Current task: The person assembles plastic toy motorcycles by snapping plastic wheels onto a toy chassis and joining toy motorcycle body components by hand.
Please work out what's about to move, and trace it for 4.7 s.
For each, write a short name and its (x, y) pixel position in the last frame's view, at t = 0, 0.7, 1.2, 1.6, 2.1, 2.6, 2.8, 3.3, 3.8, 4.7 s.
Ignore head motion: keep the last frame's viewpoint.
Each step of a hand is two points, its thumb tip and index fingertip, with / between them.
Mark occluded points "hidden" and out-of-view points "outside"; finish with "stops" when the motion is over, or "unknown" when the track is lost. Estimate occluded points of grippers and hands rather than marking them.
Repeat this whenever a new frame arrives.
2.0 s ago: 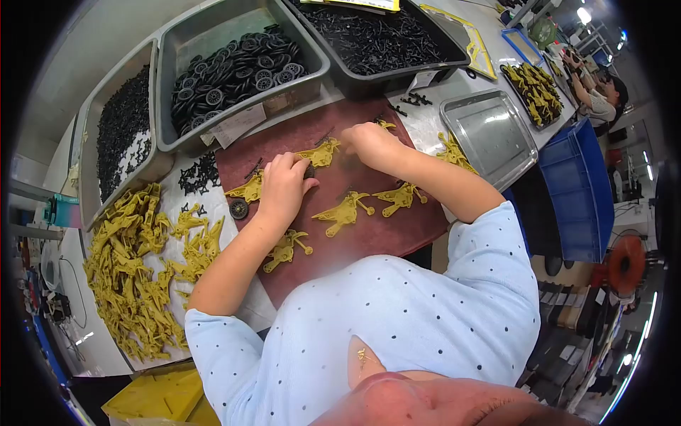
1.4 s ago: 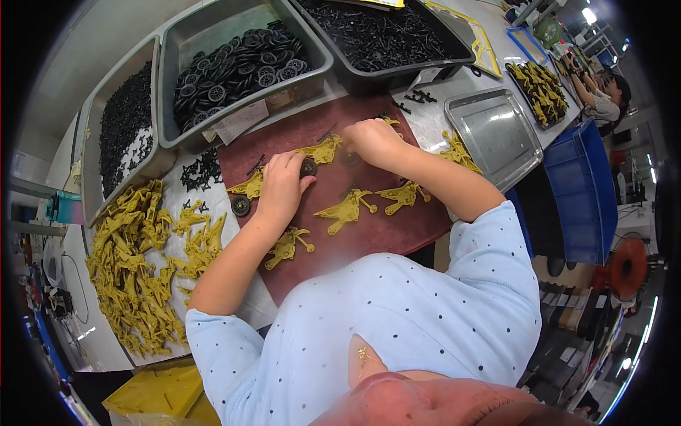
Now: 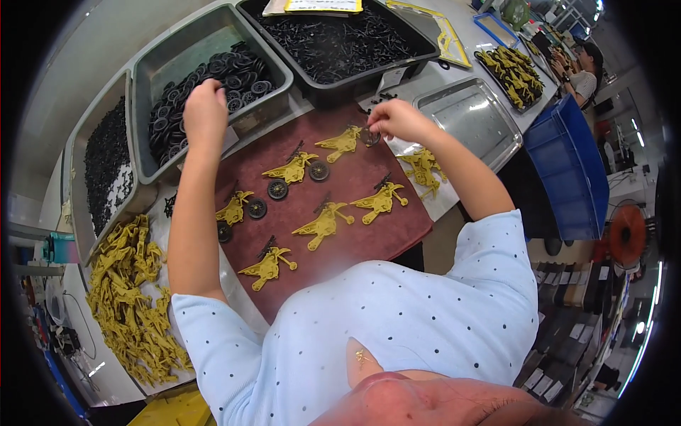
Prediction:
left hand: (220, 87)/(217, 85) (330, 159)/(332, 147) (330, 166)/(330, 151) (333, 167)/(330, 157) (330, 161)/(327, 154) (333, 169)/(331, 164) (331, 167)/(330, 153) (330, 165)/(327, 145) (332, 171)/(326, 151) (384, 189)/(389, 175)
right hand: (371, 129)/(370, 125) (370, 140)/(372, 137) (372, 141)/(374, 139) (372, 141)/(374, 139) (372, 142)/(373, 140) (371, 142)/(374, 140) (371, 142)/(373, 139) (371, 142)/(373, 138) (372, 128)/(379, 128) (592, 292)/(538, 306)

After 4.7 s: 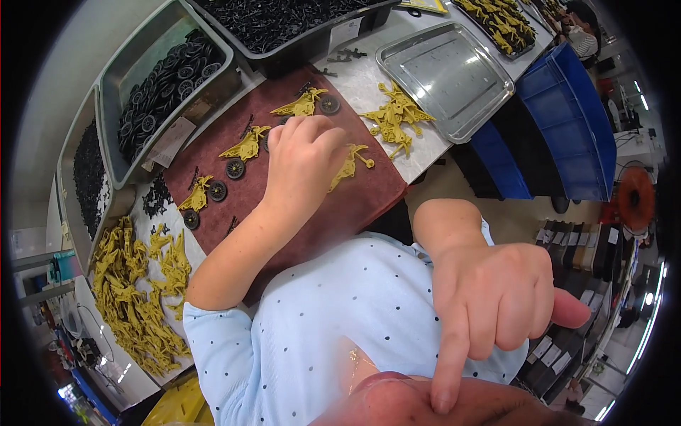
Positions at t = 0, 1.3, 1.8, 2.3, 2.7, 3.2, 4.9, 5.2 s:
bunch of black toy wheels: hidden hidden hidden (129, 113) (217, 121) (218, 139) (197, 150) (197, 150)
left hand: (340, 152)/(341, 136) (160, 118)/(143, 107) (158, 122)/(143, 103) (134, 122)/(122, 107) (214, 137)/(214, 120) (199, 146)/(198, 124) (249, 268)/(226, 264) (246, 266)/(222, 263)
right hand: (595, 301)/(520, 301) (568, 339)/(497, 307) (550, 357)/(481, 320) (517, 311)/(445, 283) (214, 127)/(209, 119) (235, 122)/(232, 113) (277, 250)/(262, 239) (276, 251)/(261, 240)

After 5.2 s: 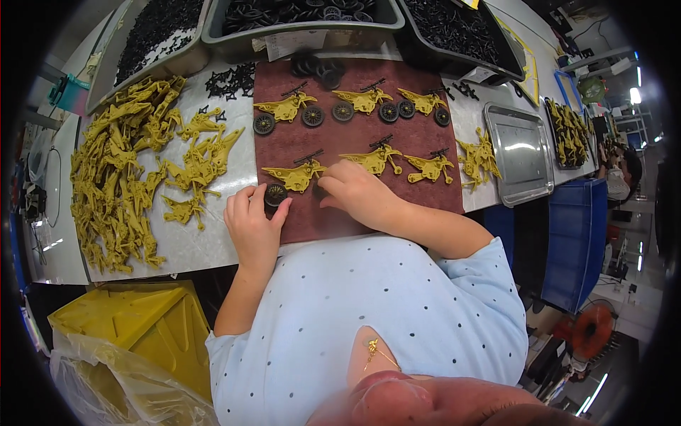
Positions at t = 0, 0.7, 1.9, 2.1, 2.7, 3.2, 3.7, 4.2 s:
black toy wheel: hidden hidden (363, 63) (391, 127) (399, 174) stops
left hand: (285, 203)/(264, 186) (265, 156)/(256, 146) (354, 156)/(360, 127) (352, 188)/(355, 160) (351, 193)/(352, 167) (352, 191)/(351, 166) (349, 176)/(346, 152) (318, 76)/(323, 55)
right hand: (329, 206)/(324, 187) (345, 119)/(343, 111) (358, 77)/(360, 59) (387, 142)/(383, 111) (396, 183)/(393, 160) (393, 184)/(391, 162) (389, 144)/(390, 128) (347, 70)/(341, 49)

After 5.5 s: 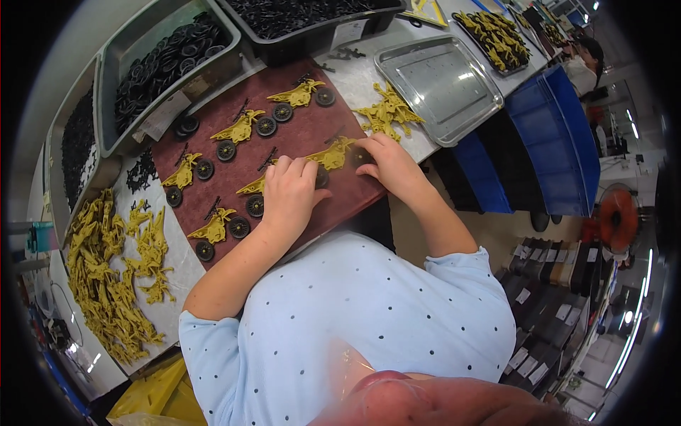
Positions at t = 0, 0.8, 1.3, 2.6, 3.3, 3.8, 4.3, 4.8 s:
bunch of small black plastic pegs: hidden (149, 157) (144, 157) (302, 199) hidden hidden hidden hidden
left hand: (320, 193)/(314, 168) (155, 162)/(145, 151) (146, 158)/(142, 154) (309, 165)/(324, 168) (334, 173)/(328, 151) (336, 168)/(330, 151) (337, 163)/(328, 165) (317, 193)/(307, 146)
right hand: (359, 172)/(359, 147) (359, 155)/(359, 148) (369, 156)/(369, 150) (327, 174)/(323, 160) (357, 174)/(358, 167) (351, 176)/(352, 169) (354, 175)/(356, 166) (315, 182)/(310, 162)

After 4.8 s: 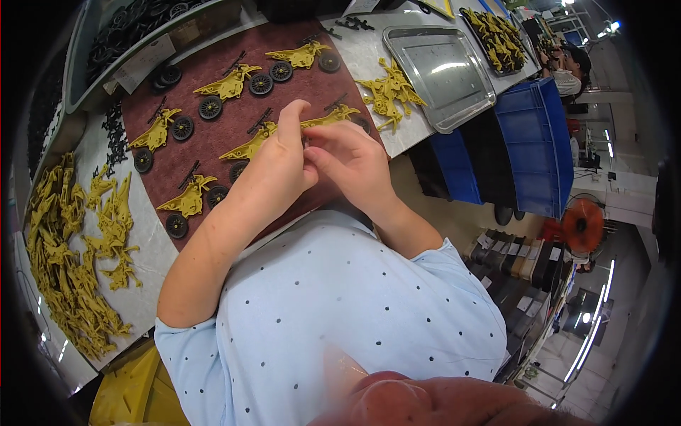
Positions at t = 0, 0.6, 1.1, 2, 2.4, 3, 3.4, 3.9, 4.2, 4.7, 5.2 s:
bunch of small black plastic pegs: hidden hidden hidden (243, 170) (216, 198) hidden hidden hidden hidden hidden hidden
small black plastic peg: hidden hidden hidden hidden hidden (198, 187) (202, 178) (199, 210) stops
left hand: (311, 164)/(306, 110) (248, 172)/(239, 145) (262, 161)/(250, 135) (227, 133)/(256, 137) (173, 166)/(207, 153) (193, 195)/(203, 183) (164, 201)/(169, 195) (194, 210)/(181, 187) (199, 212)/(184, 189) (199, 206)/(190, 184) (200, 204)/(190, 183)
right hand: (312, 151)/(309, 128) (291, 162)/(291, 152) (279, 166)/(278, 158) (273, 165)/(268, 136) (231, 197)/(218, 183) (210, 187)/(202, 174) (214, 178)/(203, 172) (213, 208)/(206, 201) (212, 212)/(203, 203) (219, 217)/(217, 211) (216, 213)/(217, 209)

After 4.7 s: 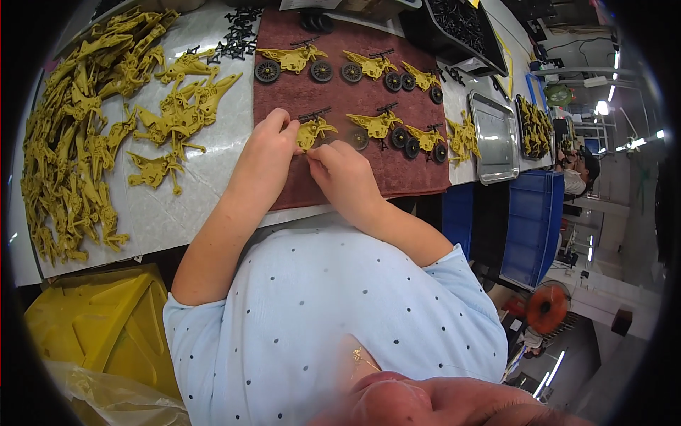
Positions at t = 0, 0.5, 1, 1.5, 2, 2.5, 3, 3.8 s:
small black plastic peg: hidden hidden hidden hidden hidden (284, 134) (309, 66) (300, 76)
left hand: (292, 147)/(298, 122) (292, 145)/(297, 121) (294, 152)/(296, 123) (290, 147)/(288, 131) (294, 127)/(283, 111) (251, 89)/(290, 92) (282, 75)/(282, 46) (286, 75)/(282, 63)
right hand: (312, 165)/(316, 159) (309, 161)/(314, 158) (310, 161)/(312, 156) (310, 162)/(313, 149) (333, 139)/(330, 120) (300, 135)/(295, 123) (313, 69)/(312, 59) (307, 81)/(307, 75)

